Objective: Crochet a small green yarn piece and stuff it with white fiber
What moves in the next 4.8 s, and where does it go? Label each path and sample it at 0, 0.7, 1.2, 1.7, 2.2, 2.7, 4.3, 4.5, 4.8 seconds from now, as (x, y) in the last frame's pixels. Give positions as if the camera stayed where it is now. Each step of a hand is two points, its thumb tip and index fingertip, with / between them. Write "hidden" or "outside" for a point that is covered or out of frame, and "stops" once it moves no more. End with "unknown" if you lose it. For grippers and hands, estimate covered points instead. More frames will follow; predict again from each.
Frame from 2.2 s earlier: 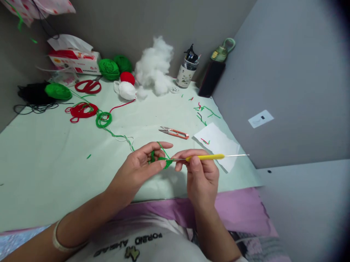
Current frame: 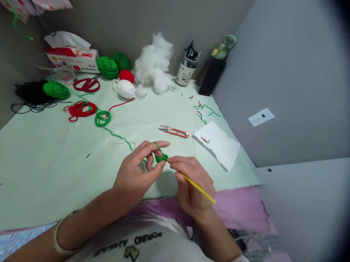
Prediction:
yellow-handled crochet hook: (198, 188) (210, 168) (208, 173) (202, 152) (186, 199) (203, 163) (208, 145) (204, 144) (207, 147)
small green crochet piece: (161, 158) (164, 160) (163, 157) (169, 162) (166, 162) (168, 161) (194, 161) (186, 161) (180, 169)
left hand: (161, 161)/(168, 145) (168, 158)/(172, 143) (168, 153)/(172, 143) (169, 158)/(172, 145) stops
right hand: (178, 174)/(168, 169) (192, 163)/(182, 161) (184, 163)/(177, 157) (191, 151)/(181, 153) (172, 172)/(163, 165) (180, 160)/(173, 155) (206, 144)/(198, 147) (200, 142)/(191, 148) (201, 146)/(190, 154)

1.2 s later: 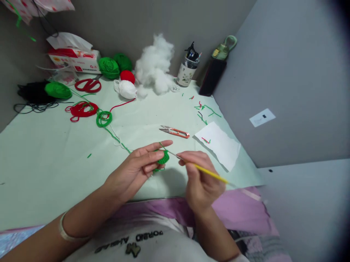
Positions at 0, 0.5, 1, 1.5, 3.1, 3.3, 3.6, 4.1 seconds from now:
yellow-handled crochet hook: (208, 172) (203, 152) (186, 199) (204, 163) (208, 145) (204, 143) (207, 147) (226, 153)
small green crochet piece: (163, 157) (169, 162) (166, 162) (169, 161) (194, 160) (186, 160) (180, 168) (195, 166)
right hand: (184, 163)/(177, 157) (191, 151)/(182, 152) (172, 172)/(163, 164) (181, 159)/(173, 155) (206, 143)/(198, 147) (200, 142)/(192, 148) (201, 146)/(190, 154) (213, 148)/(202, 150)

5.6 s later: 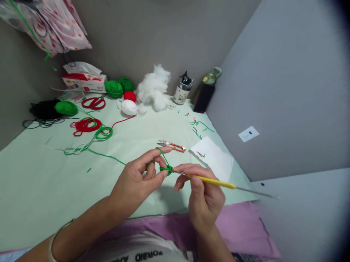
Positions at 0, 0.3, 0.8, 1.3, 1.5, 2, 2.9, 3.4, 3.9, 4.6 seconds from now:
yellow-handled crochet hook: (212, 181) (214, 182) (213, 186) (194, 198) (194, 204) (186, 200) (207, 169) (214, 185) (204, 187) (207, 168)
left hand: (168, 171)/(170, 150) (168, 170)/(168, 149) (169, 170)/(170, 150) (172, 170)/(170, 152) (170, 166)/(172, 153) (173, 168)/(172, 149) (170, 171)/(172, 159) (171, 165)/(173, 153) (171, 164)/(175, 155) (172, 170)/(174, 155)
right hand: (193, 175)/(184, 173) (195, 178)/(187, 174) (193, 179)/(185, 175) (178, 180)/(169, 173) (178, 181)/(170, 173) (174, 178)/(169, 168) (194, 167)/(183, 168) (193, 174)/(184, 170) (184, 177)/(177, 170) (198, 167)/(190, 169)

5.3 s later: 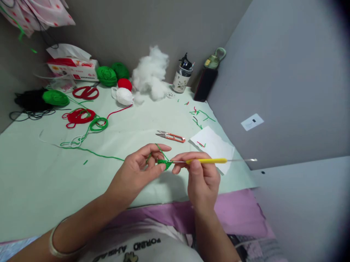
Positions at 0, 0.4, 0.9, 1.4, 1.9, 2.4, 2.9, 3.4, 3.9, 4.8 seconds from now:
yellow-handled crochet hook: (207, 161) (210, 175) (179, 190) (201, 156) (195, 195) (201, 165) (202, 164) (205, 161) (208, 167) (201, 156)
small green crochet piece: (165, 164) (162, 160) (163, 157) (168, 162) (162, 161) (168, 163) (166, 162) (163, 162) (163, 161) (169, 164)
left hand: (167, 164)/(170, 151) (167, 157)/(170, 146) (170, 155)/(172, 145) (170, 158)/(175, 150) (166, 163)/(169, 147) (172, 162)/(173, 143) (169, 157)/(172, 144) (166, 163)/(170, 149) (167, 157)/(169, 143) (170, 161)/(174, 150)
right hand: (193, 159)/(183, 159) (188, 166)/(180, 160) (170, 170)/(162, 162) (190, 154)/(180, 154) (173, 174)/(164, 167) (184, 158)/(176, 157) (187, 159)/(181, 159) (190, 159)/(180, 158) (192, 162)/(183, 160) (189, 155)/(179, 156)

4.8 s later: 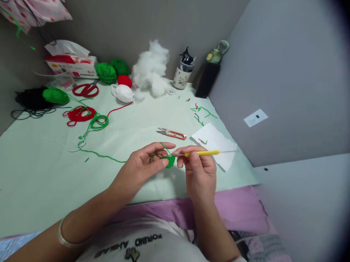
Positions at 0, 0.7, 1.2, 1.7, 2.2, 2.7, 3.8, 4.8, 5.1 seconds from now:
yellow-handled crochet hook: (202, 153) (216, 167) (207, 153) (210, 173) (205, 159) (215, 154) (169, 128) (167, 132) (167, 133)
small green crochet piece: (170, 162) (163, 155) (169, 162) (163, 159) (171, 161) (167, 156) (147, 137) (145, 144) (145, 144)
left hand: (171, 158)/(175, 147) (166, 151)/(169, 141) (171, 158)/(173, 145) (166, 161)/(170, 147) (174, 157)/(175, 142) (173, 151)/(177, 141) (150, 130)/(153, 131) (152, 136)/(154, 138) (151, 136)/(153, 138)
right hand: (191, 152)/(180, 153) (198, 161)/(188, 158) (197, 153)/(185, 155) (189, 169)/(180, 159) (192, 156)/(183, 155) (199, 151)/(191, 151) (152, 126)/(152, 130) (149, 133)/(149, 136) (149, 133)/(149, 136)

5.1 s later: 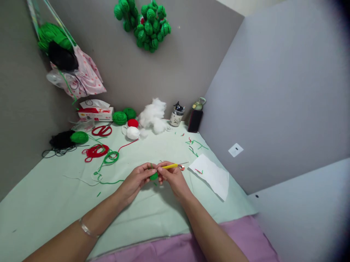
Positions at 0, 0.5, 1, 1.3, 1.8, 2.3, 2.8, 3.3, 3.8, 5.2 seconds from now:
yellow-handled crochet hook: (170, 166) (170, 166) (170, 166) (170, 166) (170, 167) (169, 166) (174, 167) (180, 178) (193, 203) (187, 179)
small green crochet piece: (154, 175) (153, 175) (153, 175) (153, 174) (152, 173) (152, 173) (157, 172) (159, 180) (168, 189) (165, 194)
left hand: (159, 169)/(160, 170) (159, 169)/(159, 171) (159, 169)/(159, 169) (158, 168)/(158, 169) (156, 167)/(157, 167) (156, 166)/(157, 167) (159, 169)/(164, 165) (163, 179)/(167, 169) (172, 186)/(170, 171) (169, 199)/(169, 179)
right hand: (158, 167)/(157, 169) (157, 167)/(156, 169) (157, 167)/(157, 169) (157, 167)/(156, 169) (157, 167)/(155, 168) (156, 166)/(155, 167) (160, 165)/(159, 167) (167, 176)/(164, 175) (176, 192)/(171, 187) (180, 179)/(176, 183)

